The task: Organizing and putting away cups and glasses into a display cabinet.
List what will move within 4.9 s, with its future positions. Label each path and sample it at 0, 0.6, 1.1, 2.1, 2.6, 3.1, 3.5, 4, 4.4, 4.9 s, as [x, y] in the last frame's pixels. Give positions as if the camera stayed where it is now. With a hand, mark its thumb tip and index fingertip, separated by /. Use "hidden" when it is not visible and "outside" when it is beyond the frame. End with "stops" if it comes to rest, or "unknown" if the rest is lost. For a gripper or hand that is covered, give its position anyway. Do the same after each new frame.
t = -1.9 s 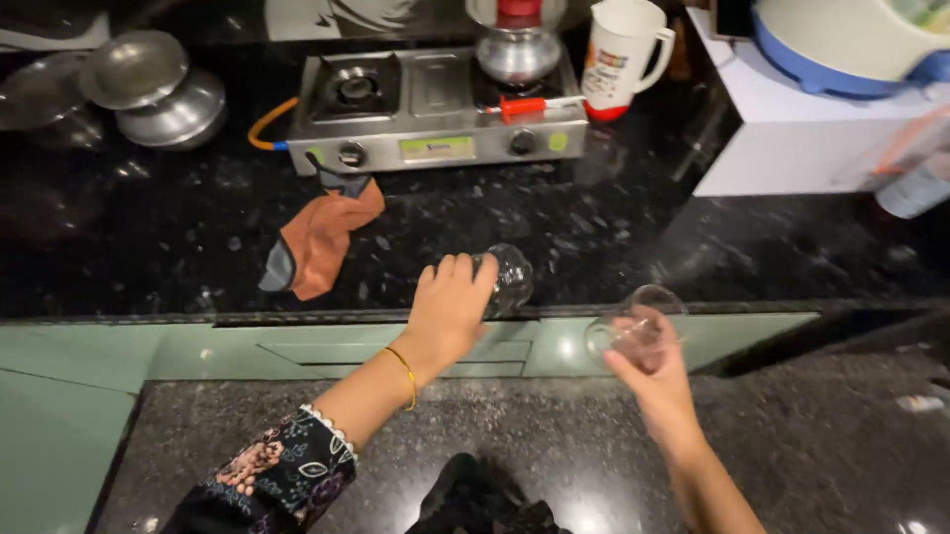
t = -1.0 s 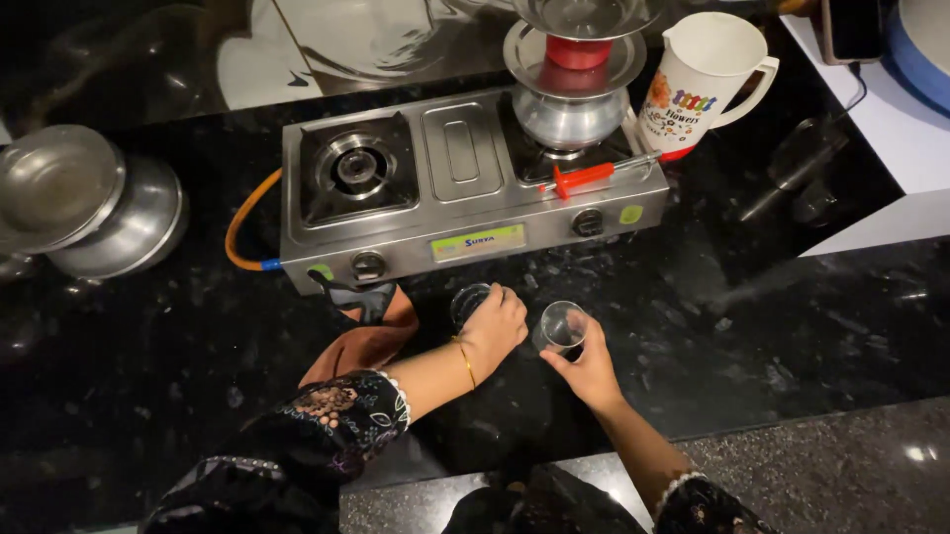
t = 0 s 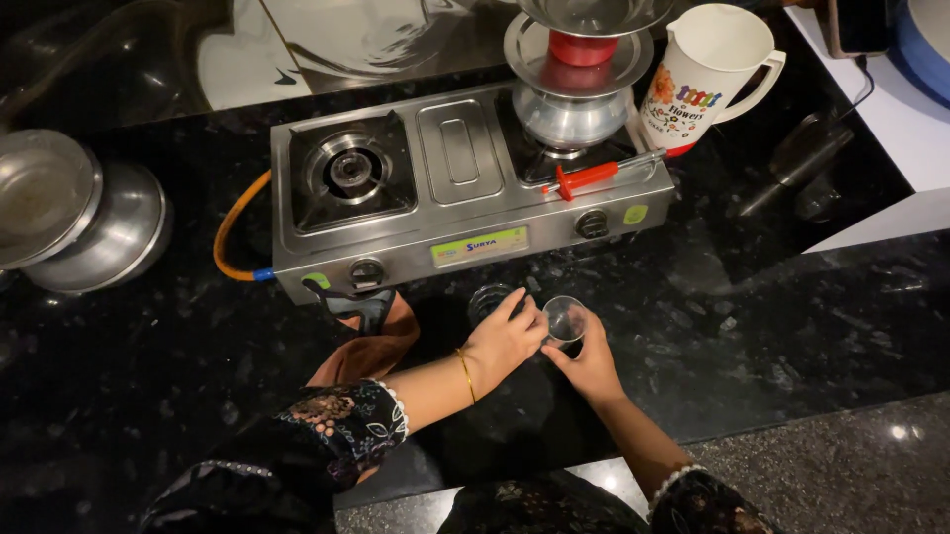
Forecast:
left hand: [516, 346]/[537, 326] [527, 353]/[550, 328] [650, 391]/[675, 343] unknown
right hand: [545, 350]/[575, 306] [543, 351]/[572, 304] [644, 392]/[677, 361] outside unknown

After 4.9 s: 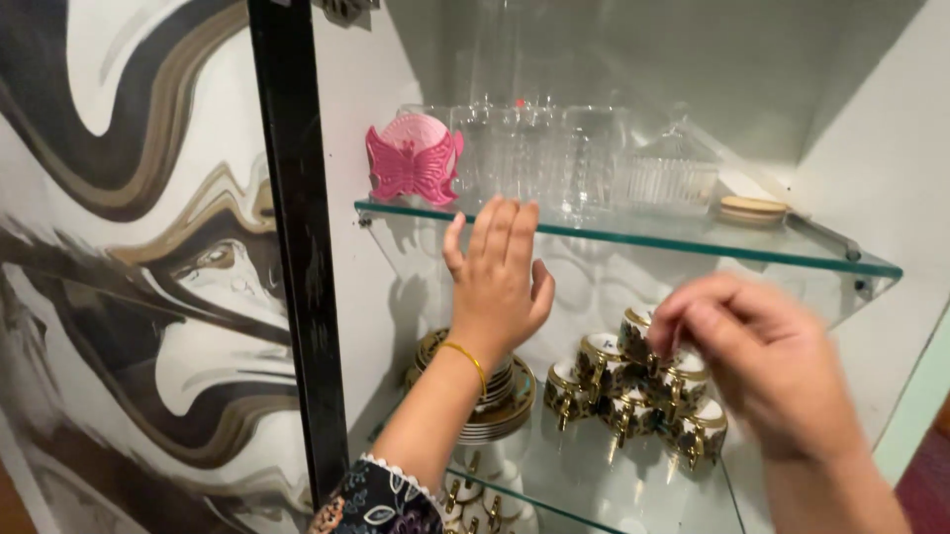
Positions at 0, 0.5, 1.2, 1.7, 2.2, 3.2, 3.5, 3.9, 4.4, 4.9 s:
plain clear drinking glass: [592, 160] [592, 160] [581, 115] [408, 174] [384, 200] [427, 525] outside outside outside hidden
plain clear drinking glass: [497, 53] [497, 53] [497, 53] [497, 53] [510, 58] [565, 490] outside outside outside hidden
left hand: [538, 266]/[529, 205] [533, 269]/[526, 213] [570, 222]/[477, 123] [439, 227]/[390, 163] [415, 249]/[364, 182] outside/[436, 513] outside outside outside unknown
right hand: [701, 314]/[674, 312] [573, 135]/[654, 86] [579, 58]/[581, 58] outside [484, 47]/[548, 18] [606, 453]/[543, 433] outside outside outside unknown

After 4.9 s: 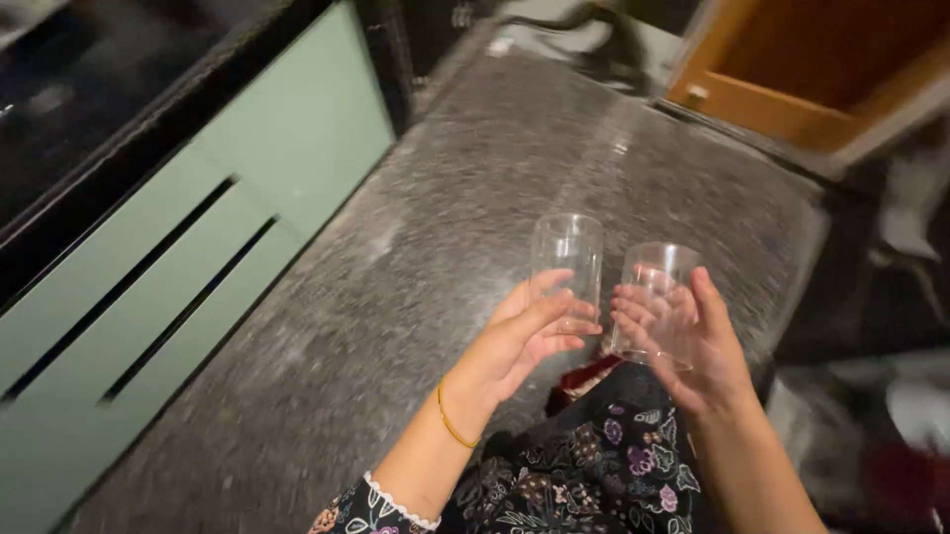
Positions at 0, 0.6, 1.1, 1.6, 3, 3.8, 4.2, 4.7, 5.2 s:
plain clear drinking glass: [566, 274] [127, 453] [69, 384] [27, 185] [13, 94] [10, 84] [14, 86] outside outside
plain clear drinking glass: [655, 304] [264, 344] [206, 270] [191, 118] [74, 73] [53, 71] [45, 67] [35, 67] [35, 67]
left hand: [560, 298]/[573, 274] [125, 487]/[154, 434] [28, 419]/[87, 373] [24, 195]/[25, 201] [49, 109]/outside [44, 99]/outside [50, 100]/outside [20, 59]/outside [166, 68]/[158, 51]
right hand: [704, 271]/[639, 274] [237, 300]/[211, 347] [182, 244]/[172, 270] [170, 78]/[171, 108] [83, 94]/[49, 41] [67, 99]/[37, 50] [61, 99]/[32, 48] [101, 70]/[109, 42] [225, 88]/[243, 73]

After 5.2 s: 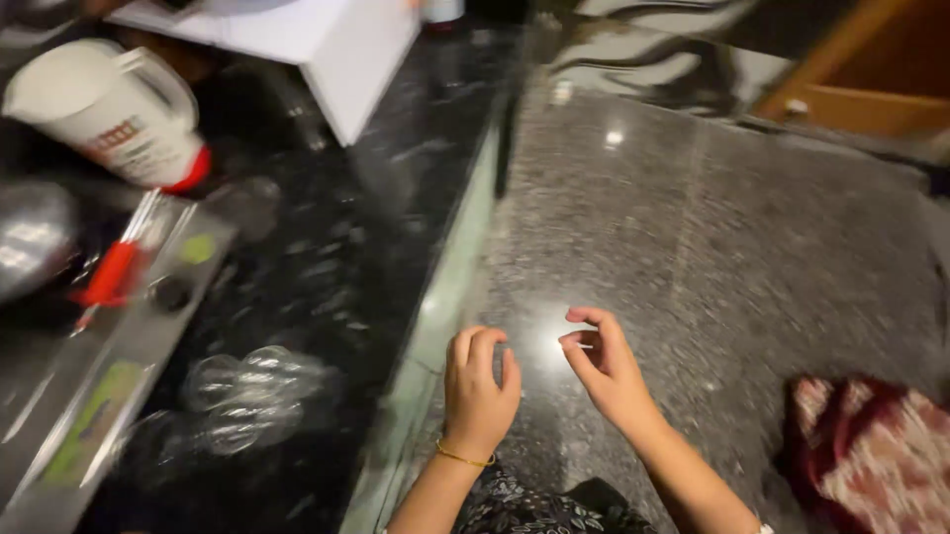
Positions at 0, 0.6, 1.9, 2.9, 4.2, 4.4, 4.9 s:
left hand: [510, 354]/[500, 337] outside outside unknown
right hand: [565, 346]/[572, 315] outside outside unknown

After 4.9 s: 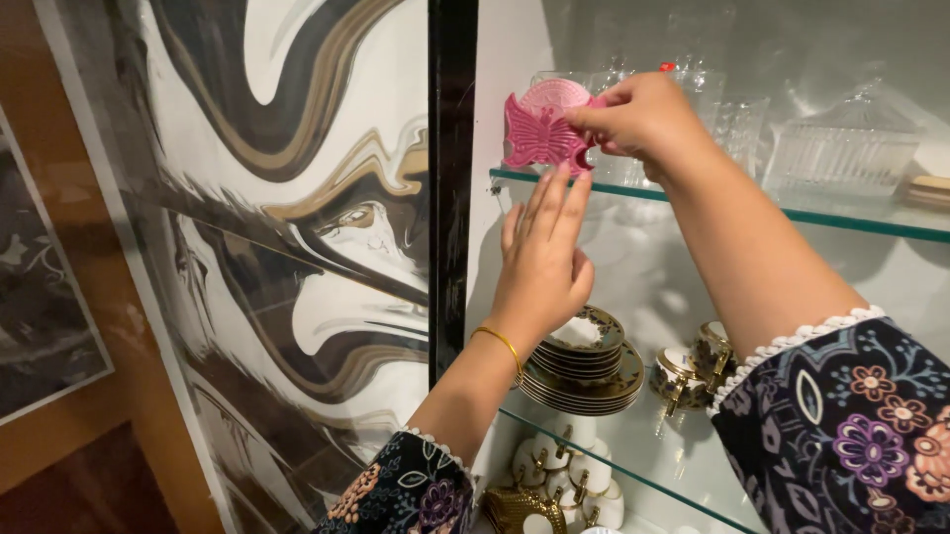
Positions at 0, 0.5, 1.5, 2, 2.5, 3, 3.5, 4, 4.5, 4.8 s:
pink butterfly coaster set: [551, 128] [649, 147] [728, 459] [818, 485] [849, 495] [835, 494] stops
plain clear drinking glass: hidden hidden hidden hidden hidden [598, 137] [598, 137] [602, 127] [616, 125] [633, 79]
plain clear drinking glass: hidden hidden hidden hidden hidden [676, 144] [676, 144] [689, 130] [708, 122] [775, 71]
left hand: [576, 254]/[581, 176] [566, 238]/[538, 187] [689, 464]/[682, 421] [772, 486]/[762, 441] [813, 500]/[797, 446] [671, 334]/[670, 281] [573, 106]/[580, 40] [621, 84]/[604, 69] [638, 106]/[598, 64] [648, 68]/[605, 35]
right hand: [570, 117]/[586, 125] [716, 130]/[705, 126] [769, 476]/[778, 441] outside/[936, 462] outside/[942, 468] [925, 348]/[904, 312] [674, 109]/[693, 65] [657, 96]/[709, 66] [670, 91]/[729, 51] [724, 35]/outside

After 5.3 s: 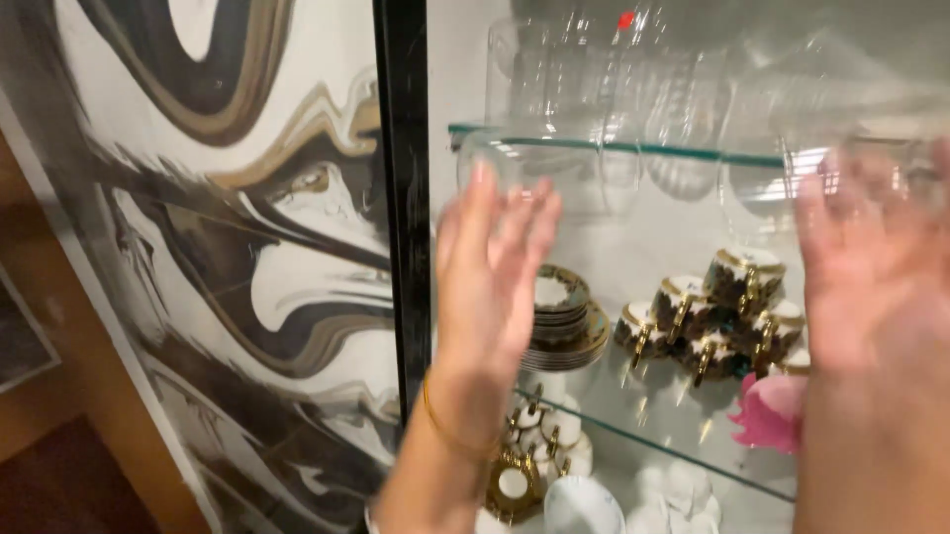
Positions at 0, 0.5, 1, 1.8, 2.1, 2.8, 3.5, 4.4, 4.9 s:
plain clear drinking glass: [546, 178] [544, 485] outside hidden hidden hidden hidden hidden hidden
plain clear drinking glass: [824, 190] outside outside hidden hidden hidden hidden hidden hidden
left hand: [475, 181]/[495, 189] [494, 503]/[511, 476] outside unknown
right hand: [934, 217]/[915, 185] outside/[737, 509] outside unknown

